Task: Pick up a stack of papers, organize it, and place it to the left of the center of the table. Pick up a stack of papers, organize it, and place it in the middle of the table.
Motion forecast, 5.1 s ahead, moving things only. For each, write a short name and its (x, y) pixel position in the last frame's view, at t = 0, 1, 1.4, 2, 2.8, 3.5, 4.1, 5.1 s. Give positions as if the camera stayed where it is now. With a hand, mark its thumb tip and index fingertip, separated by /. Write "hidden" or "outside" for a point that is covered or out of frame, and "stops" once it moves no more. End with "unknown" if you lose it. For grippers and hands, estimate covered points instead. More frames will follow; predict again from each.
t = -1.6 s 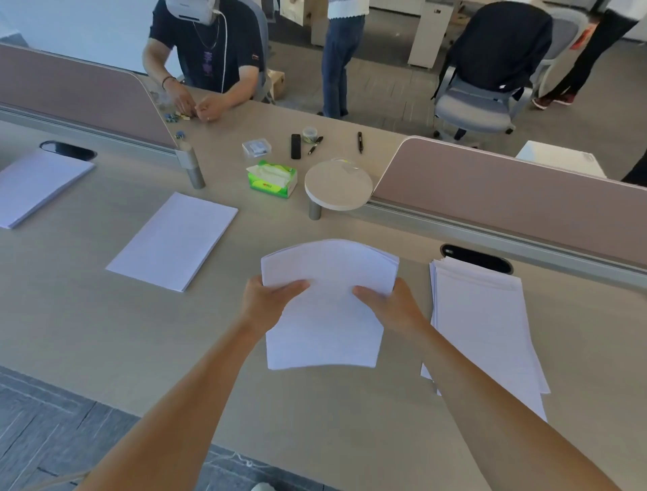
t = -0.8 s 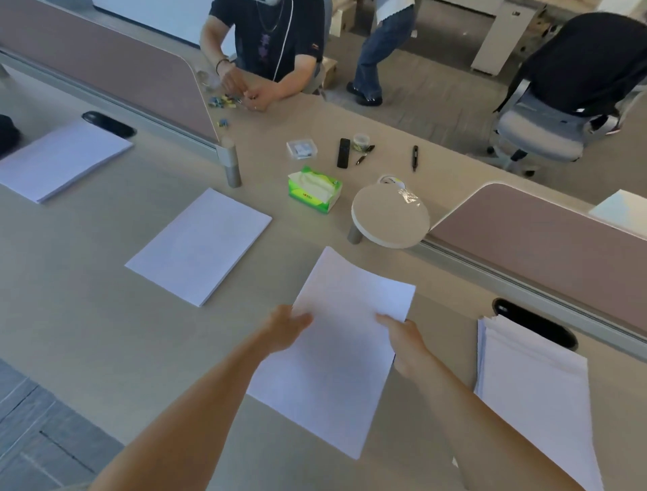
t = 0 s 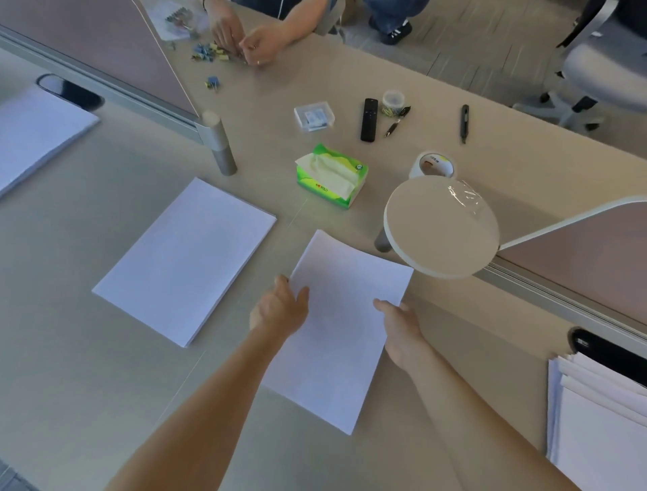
stack of white paper: (337, 329) (316, 321) (325, 337) (325, 337) (307, 324) stops
left hand: (305, 286)/(286, 289) (281, 278)/(255, 285) (351, 322)/(321, 300) (505, 431)/(459, 393) (265, 292)/(252, 305) (290, 273)/(266, 269) (294, 238)/(284, 240) (270, 370)/(273, 408)
right hand: (370, 299)/(371, 296) (372, 313)/(381, 320) (521, 435)/(532, 447) outside (353, 332)/(348, 331) (361, 315)/(359, 324) (373, 282)/(381, 287) (344, 251)/(358, 251)

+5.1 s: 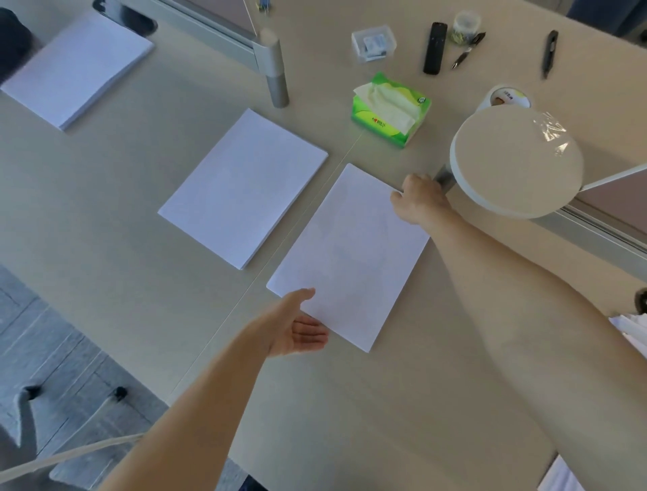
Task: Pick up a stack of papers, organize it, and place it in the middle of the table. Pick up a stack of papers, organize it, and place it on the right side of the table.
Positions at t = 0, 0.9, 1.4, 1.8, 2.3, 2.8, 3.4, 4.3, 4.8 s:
stack of white paper: hidden hidden hidden hidden outside outside outside outside (607, 479)
left hand: (320, 296)/(320, 331) (258, 257)/(262, 276) (509, 322)/(497, 336) outside/(620, 435) outside/(623, 437) outside/(624, 450) outside/(630, 433) (584, 455)/(581, 437) outside/(550, 419)
right hand: (398, 190)/(411, 193) (305, 192)/(317, 208) outside outside outside outside outside outside outside

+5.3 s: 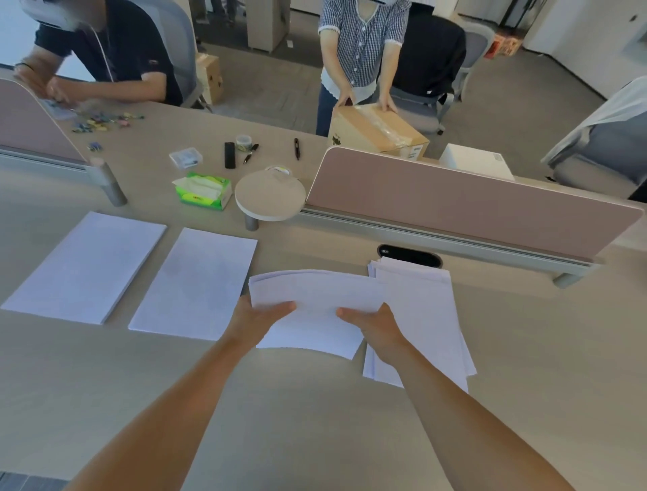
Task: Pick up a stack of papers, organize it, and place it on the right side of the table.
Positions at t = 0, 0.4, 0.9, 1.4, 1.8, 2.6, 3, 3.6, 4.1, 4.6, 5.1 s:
stack of white paper: (314, 311) (312, 314) (319, 317) (371, 306) (388, 320) (382, 355) (304, 394) (343, 345) (489, 322) (485, 331) (468, 325)
loose pile of white paper: (421, 323) (421, 323) (421, 323) (421, 323) (421, 323) (416, 361) (352, 385) (310, 378) stops
left hand: (294, 306)/(285, 293) (286, 313)/(281, 295) (298, 301)/(287, 308) (355, 295)/(357, 289) (392, 299)/(378, 305) (381, 333)/(370, 338) (299, 373)/(284, 382) (362, 340)/(342, 335) (460, 326)/(456, 328) (465, 343)/(461, 336) (463, 332)/(447, 319)
right hand: (334, 312)/(341, 296) (337, 321)/(342, 306) (341, 316)/(343, 303) (408, 285)/(405, 281) (474, 303)/(479, 320) (448, 348)/(447, 355) (372, 378)/(381, 388) (391, 319)/(391, 326) (530, 327)/(525, 313) (521, 350)/(523, 338) (503, 337)/(503, 323)

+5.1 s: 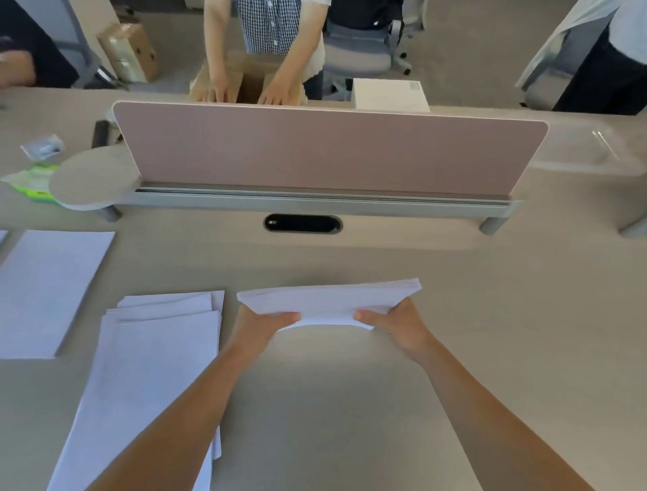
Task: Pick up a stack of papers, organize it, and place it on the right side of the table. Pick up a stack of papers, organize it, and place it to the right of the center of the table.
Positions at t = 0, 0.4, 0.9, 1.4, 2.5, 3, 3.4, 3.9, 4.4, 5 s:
stack of white paper: (330, 303) (326, 309) (317, 284) (308, 300) (307, 290) (290, 295) stops
left hand: (302, 317)/(293, 301) (290, 312)/(296, 303) (300, 292)/(292, 280) (289, 271)/(285, 284) (251, 258)/(246, 276) (128, 330)/(125, 352) (109, 371)/(100, 376) (109, 372)/(98, 374) (108, 368)/(105, 375) (110, 370)/(109, 377)
right hand: (354, 316)/(357, 297) (354, 303)/(353, 293) (334, 271)/(339, 268) (334, 269)/(338, 285) (346, 259)/(350, 277) (217, 345)/(222, 356) (193, 364)/(198, 371) (165, 370)/(181, 361) (170, 371)/(182, 362) (171, 361)/(191, 347)

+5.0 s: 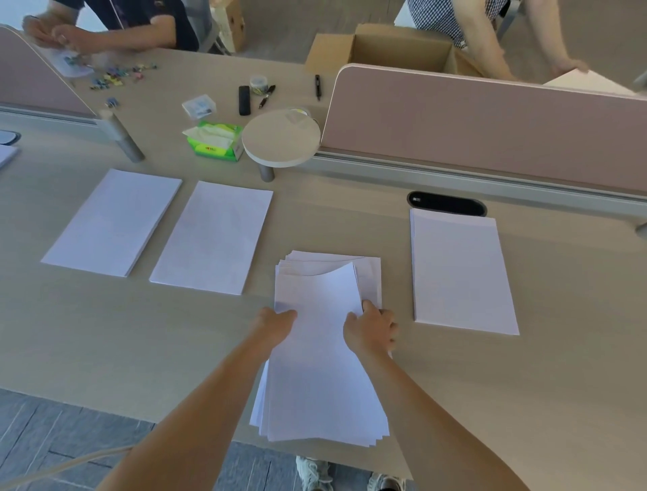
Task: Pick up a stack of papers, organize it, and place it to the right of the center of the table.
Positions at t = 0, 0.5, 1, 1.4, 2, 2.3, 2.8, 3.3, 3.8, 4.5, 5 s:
stack of white paper: (319, 352) (318, 352) (317, 352) (314, 354) (317, 355) (314, 356) (317, 356) (321, 354) (376, 283) outside outside
left hand: (293, 312)/(284, 319) (293, 314)/(285, 319) (294, 314)/(282, 317) (295, 313)/(283, 316) (294, 314)/(287, 321) (296, 314)/(289, 319) (295, 315)/(287, 319) (287, 314)/(286, 321) (340, 258)/(336, 262) outside outside
right hand: (353, 313)/(362, 304) (353, 317)/(362, 305) (346, 318)/(353, 313) (342, 322)/(346, 308) (348, 317)/(354, 300) (345, 325)/(349, 309) (348, 316)/(370, 286) (355, 315)/(353, 308) (428, 262)/(419, 253) outside outside

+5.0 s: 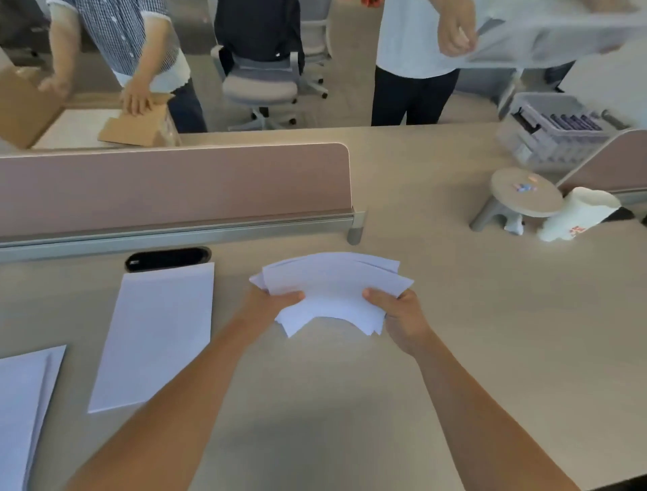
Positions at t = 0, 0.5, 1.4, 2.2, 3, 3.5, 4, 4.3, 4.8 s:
stack of white paper: (332, 290) (334, 280) (334, 277) (350, 275) (362, 272) (371, 280) (407, 310) (413, 300) (400, 299)
left hand: (307, 295)/(300, 278) (305, 274)/(297, 248) (314, 276)/(308, 258) (334, 278)/(320, 259) (346, 287)/(331, 269) (351, 296)/(339, 296) (382, 291)/(379, 287) (390, 279)/(381, 292) (381, 287)/(365, 293)
right hand: (362, 294)/(359, 279) (361, 277)/(363, 263) (356, 272)/(355, 260) (370, 284)/(368, 267) (378, 286)/(383, 282) (387, 288)/(392, 296) (445, 269)/(447, 287) (436, 268)/(436, 283) (415, 279)/(425, 277)

